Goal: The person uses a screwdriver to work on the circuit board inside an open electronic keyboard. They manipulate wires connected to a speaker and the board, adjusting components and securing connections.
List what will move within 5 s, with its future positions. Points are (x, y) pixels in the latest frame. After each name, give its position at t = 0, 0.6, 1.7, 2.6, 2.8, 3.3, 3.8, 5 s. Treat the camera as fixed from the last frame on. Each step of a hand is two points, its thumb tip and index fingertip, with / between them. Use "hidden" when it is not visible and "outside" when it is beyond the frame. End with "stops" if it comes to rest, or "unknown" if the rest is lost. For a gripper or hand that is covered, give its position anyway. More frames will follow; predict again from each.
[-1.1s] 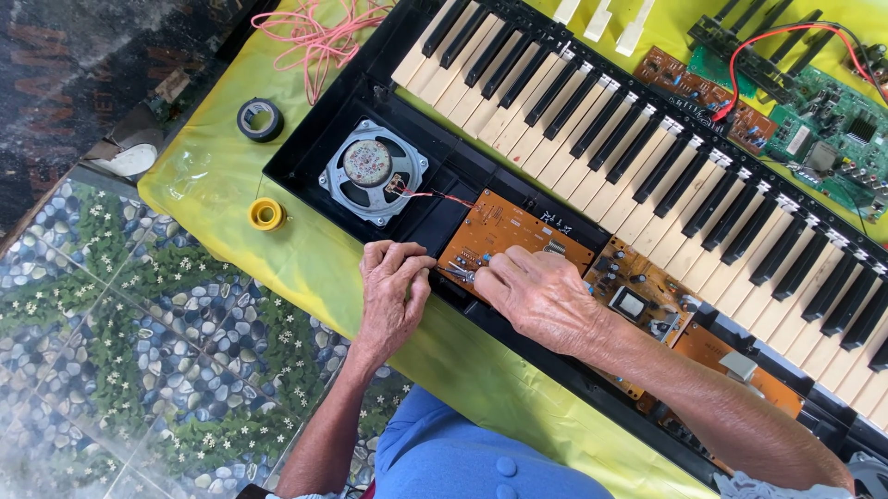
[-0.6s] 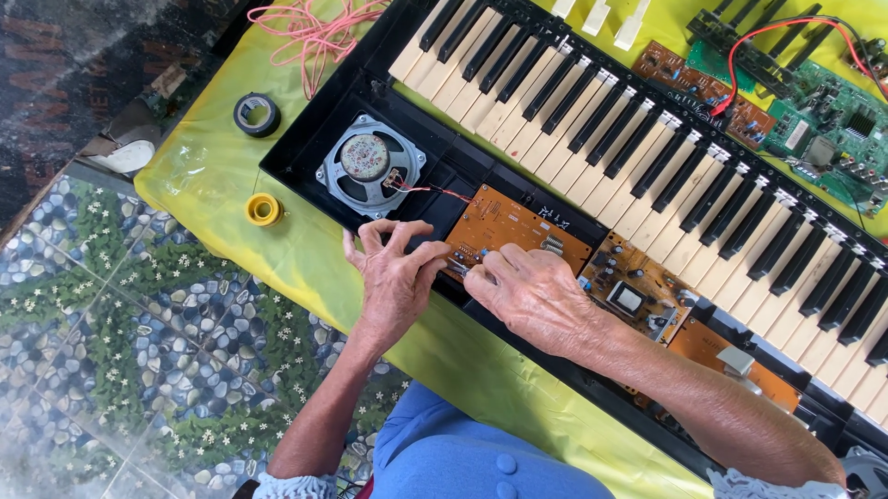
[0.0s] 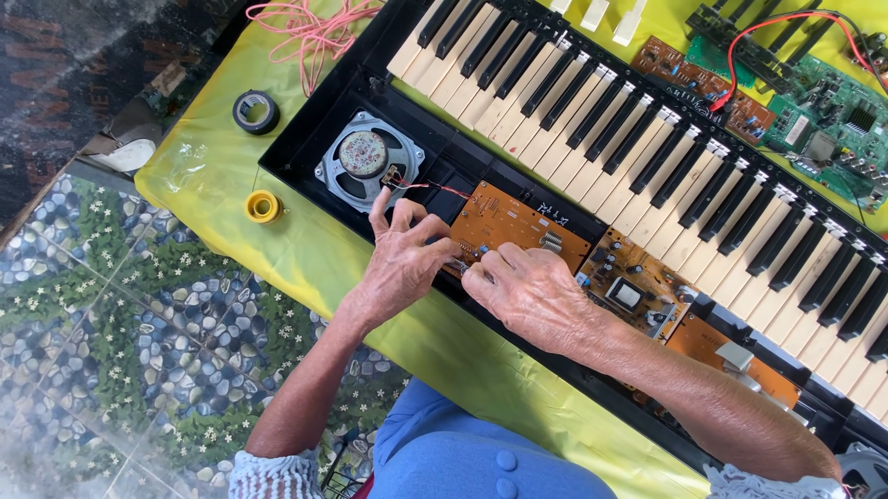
left hand: (461, 249)/(454, 252) (460, 242)/(448, 253) (464, 253)/(443, 256) (420, 254)/(418, 265) (429, 277)/(430, 245) (421, 271)/(422, 246) (440, 268)/(435, 265) (434, 251)/(434, 246)
right hand: (478, 283)/(481, 275) (475, 283)/(480, 273) (465, 282)/(474, 274) (438, 262)/(440, 259) (430, 258)/(432, 257) (418, 262)/(405, 231) (415, 261)/(409, 261) (462, 268)/(479, 259)

